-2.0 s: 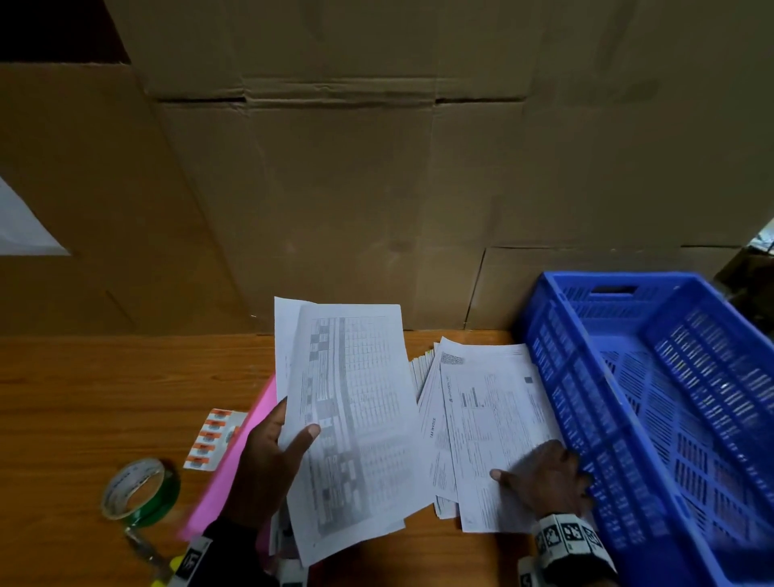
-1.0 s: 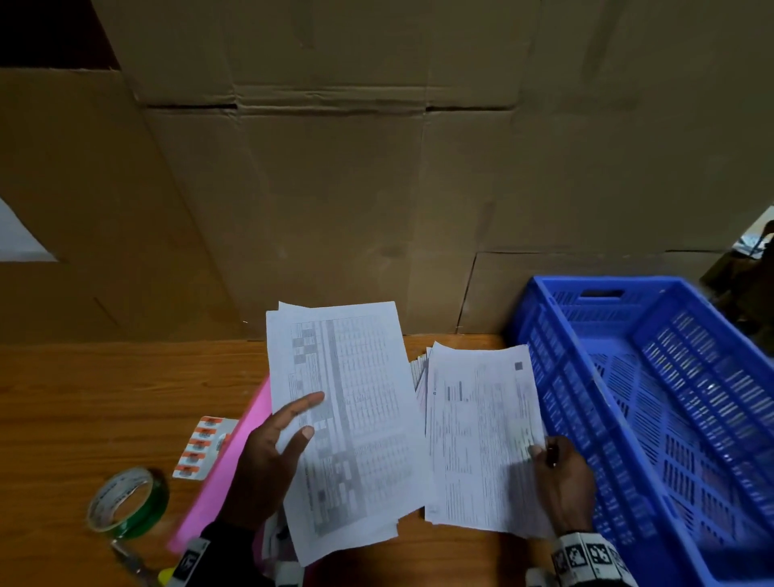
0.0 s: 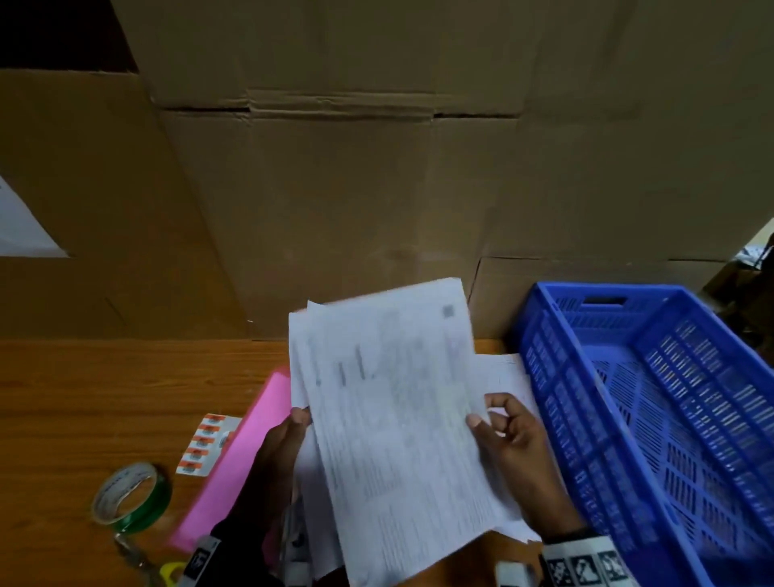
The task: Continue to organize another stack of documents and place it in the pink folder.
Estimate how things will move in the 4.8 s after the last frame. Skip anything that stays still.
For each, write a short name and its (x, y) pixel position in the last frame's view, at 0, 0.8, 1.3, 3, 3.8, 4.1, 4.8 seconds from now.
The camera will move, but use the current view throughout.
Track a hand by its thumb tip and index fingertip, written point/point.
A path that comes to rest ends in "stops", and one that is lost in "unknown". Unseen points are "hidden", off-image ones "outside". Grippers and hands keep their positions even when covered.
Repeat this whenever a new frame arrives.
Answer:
stack of printed documents: (314, 484) (351, 449) (350, 450) (336, 443) (345, 437) (346, 436) (339, 441)
printed form with barcodes: (399, 424) (355, 443) (354, 443) (260, 367) hidden hidden hidden
printed sheet with corner QR code: (502, 375) (486, 440) (487, 442) (348, 425) (355, 421) (352, 424) (289, 351)
printed sheet with QR code: hidden hidden hidden (480, 436) (494, 426) (570, 330) (358, 435)
left hand: (308, 411)/(327, 408) (316, 432)/(283, 383) (314, 434)/(285, 384) (299, 429)/(297, 407) (304, 423)/(315, 390) (314, 421)/(327, 394) (313, 427)/(307, 379)
right hand: (470, 415)/(476, 408) (497, 489)/(531, 478) (514, 493)/(535, 475) (497, 484)/(533, 471) (531, 458)/(541, 457) (587, 404)/(579, 414) (479, 439)/(487, 459)

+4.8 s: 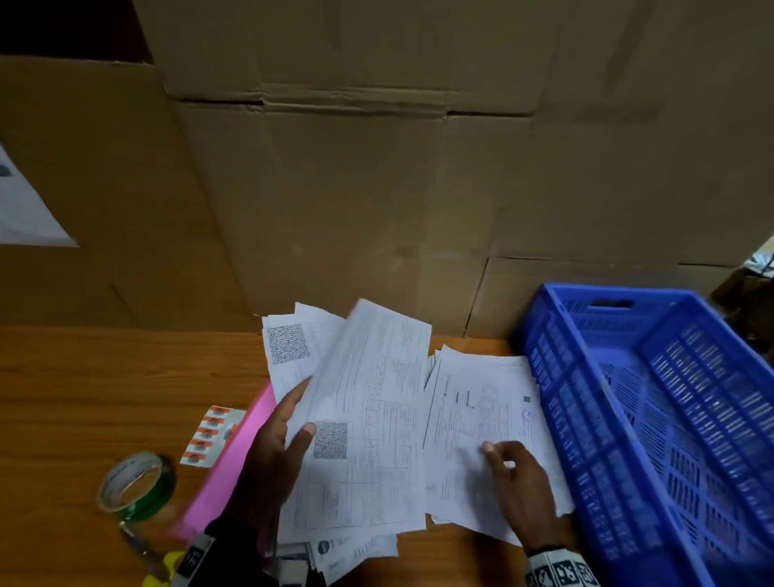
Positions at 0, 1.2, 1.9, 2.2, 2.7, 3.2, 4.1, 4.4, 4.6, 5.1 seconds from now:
stack of printed documents: (345, 436) (353, 430) (371, 431) (349, 427) (354, 430) (356, 436) (411, 452) (425, 455) (444, 444) (431, 494)
printed form with barcodes: (484, 424) (519, 411) (377, 431) (355, 421) (359, 425) (354, 423) hidden hidden hidden hidden
printed sheet with QR code: hidden (484, 511) (484, 511) (482, 447) (496, 426) (478, 359) (409, 455) (422, 451) (444, 445) (431, 494)
left hand: (319, 421)/(314, 373) (314, 421)/(332, 391) (341, 422)/(339, 402) (321, 423)/(311, 387) (328, 422)/(332, 386) (338, 410)/(350, 385) (375, 447)/(329, 384) (385, 467)/(380, 437) (406, 472)/(398, 448) (405, 515)/(371, 474)
right hand: (483, 438)/(490, 458) (561, 450)/(556, 464) (451, 449)/(452, 470) (497, 501)/(530, 482) (536, 473)/(545, 476) (532, 423)/(516, 413) (467, 464)/(468, 428) (475, 480)/(480, 445) (475, 484)/(486, 458) (468, 524)/(479, 484)

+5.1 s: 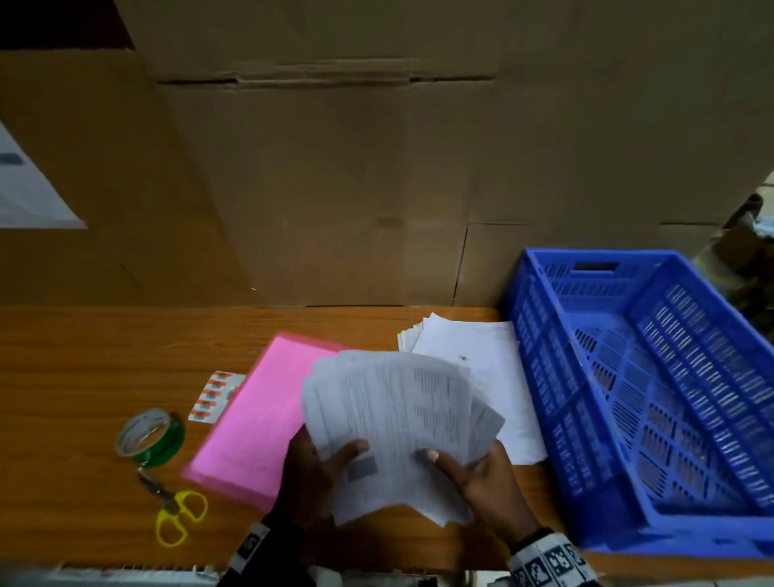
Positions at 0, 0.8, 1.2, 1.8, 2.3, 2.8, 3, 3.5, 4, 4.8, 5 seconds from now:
stack of printed documents: (397, 430) (392, 442) (384, 432) (392, 464) (396, 437) (400, 447) (390, 435) (399, 454) (396, 433) (396, 432) (400, 450)
printed sheet with QR code: (397, 430) (391, 442) (384, 432) (392, 464) (395, 437) (400, 447) (390, 435) (399, 454) (395, 433) (396, 432) (400, 450)
left hand: (371, 446)/(345, 415) (356, 461)/(333, 427) (372, 447)/(347, 435) (355, 464)/(328, 390) (356, 438)/(342, 412) (371, 467)/(353, 439) (355, 436)/(348, 416) (354, 444)/(345, 407) (351, 427)/(342, 399) (360, 433)/(342, 408) (361, 447)/(344, 422)
right hand: (428, 453)/(442, 423) (414, 467)/(447, 427) (397, 458)/(426, 424) (422, 479)/(443, 444) (422, 449)/(434, 431) (409, 461)/(430, 436) (413, 447)/(427, 426) (430, 466)/(450, 429) (431, 436)/(440, 414) (421, 454)/(432, 430) (430, 460)/(446, 433)

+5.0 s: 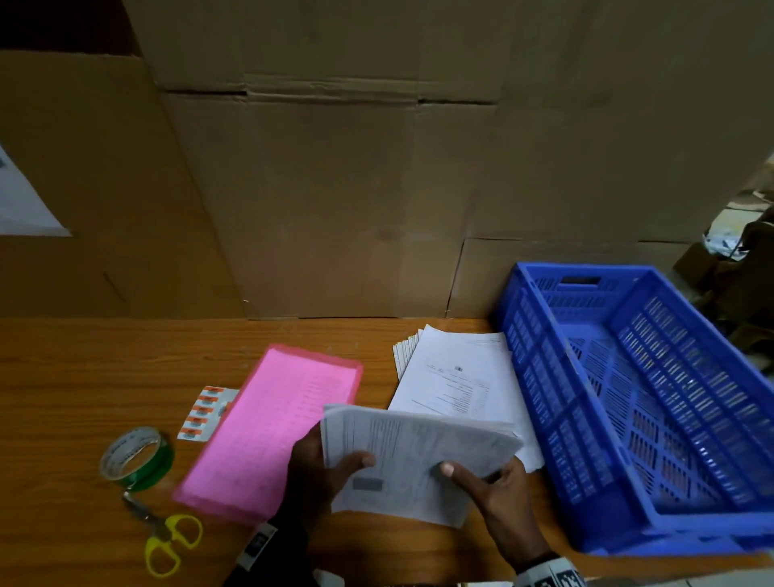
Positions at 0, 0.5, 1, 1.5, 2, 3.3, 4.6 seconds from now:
stack of printed documents: (414, 462) (411, 438) (409, 468) (414, 462) (406, 439) (455, 458) (363, 423)
printed sheet with QR code: (414, 462) (411, 438) (409, 468) (414, 462) (406, 439) (455, 458) (363, 423)
left hand: (375, 461)/(357, 436) (381, 453)/(355, 421) (377, 477)/(368, 454) (373, 465)/(360, 435) (358, 450)/(358, 434) (292, 462)/(304, 443) (271, 480)/(296, 447)
right hand: (443, 472)/(457, 444) (434, 457)/(449, 430) (436, 477)/(446, 449) (443, 468)/(453, 436) (440, 457)/(436, 440) (488, 457)/(484, 437) (397, 421)/(391, 416)

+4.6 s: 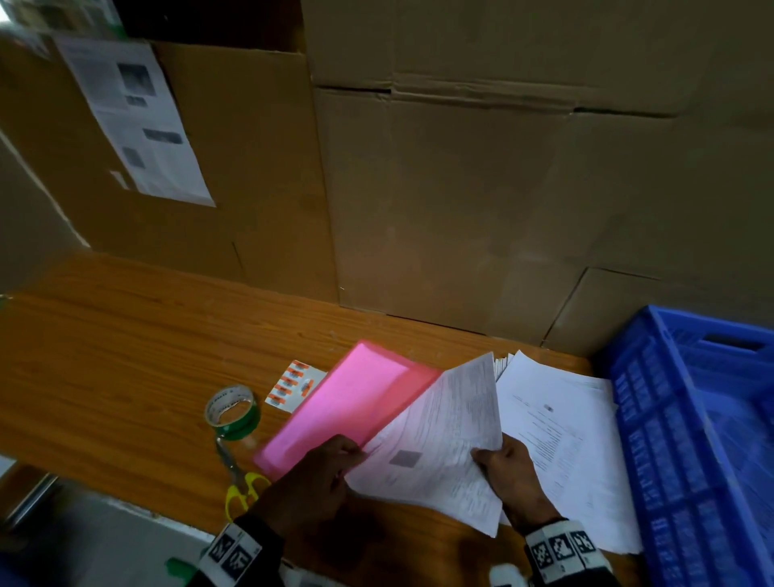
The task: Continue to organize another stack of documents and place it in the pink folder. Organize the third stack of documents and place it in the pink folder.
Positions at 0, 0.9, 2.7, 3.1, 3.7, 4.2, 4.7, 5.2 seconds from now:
stack of printed documents: (441, 442) (441, 448) (428, 448) (423, 445) hidden hidden hidden hidden
pink folder: (345, 409) (364, 406) (372, 426) (366, 426) (411, 414) stops
printed sheet with QR code: (441, 442) (441, 448) (428, 448) (423, 445) hidden hidden hidden hidden
sheet with emblem and QR code: (550, 442) (550, 442) (550, 442) (550, 442) (600, 430) (623, 420) (588, 411) (579, 391)
left hand: (344, 473)/(372, 448) (365, 478)/(391, 460) (372, 502)/(408, 452) (377, 498)/(423, 467) (470, 443)/(478, 421) (482, 452)/(482, 417) (470, 448)/(473, 448) (467, 438)/(465, 437)
right hand: (478, 451)/(472, 443) (462, 443)/(466, 429) (416, 466)/(417, 465) (414, 471)/(411, 486) (568, 492)/(595, 500) (560, 495)/(581, 492) (549, 491)/(560, 505) (554, 465)/(585, 460)

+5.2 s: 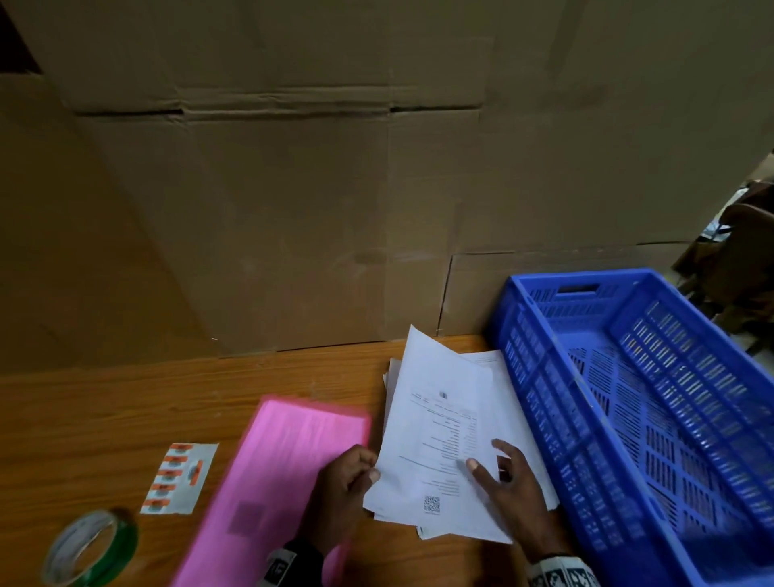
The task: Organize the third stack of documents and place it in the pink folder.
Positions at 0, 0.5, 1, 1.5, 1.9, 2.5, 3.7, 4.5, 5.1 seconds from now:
sheet with emblem and QR code: (438, 436) (398, 435) (312, 411) (328, 461) (301, 423) (264, 384) hidden (382, 536) (390, 567)
printed table sheet with QR code: hidden (486, 409) (446, 437) (475, 425) (398, 433) (328, 479) (316, 492) (302, 449) hidden
printed table sheet: hidden hidden hidden hidden (470, 423) (470, 423) (410, 452) (379, 424) (320, 480)
left hand: (377, 472)/(376, 471) (353, 462)/(369, 435) (292, 446)/(290, 407) (301, 452)/(313, 426) (325, 439)/(332, 416) (291, 462)/(274, 408) (304, 460)/(313, 437) (288, 442)/(292, 404) (309, 473)/(330, 425)
right hand: (466, 461)/(492, 441) (458, 440)/(461, 447) (473, 476)/(497, 463) (518, 449)/(519, 463) (457, 447)/(443, 438) (477, 479)/(524, 460) (480, 476)/(483, 476) (471, 439)/(479, 419) (410, 460)/(405, 451)

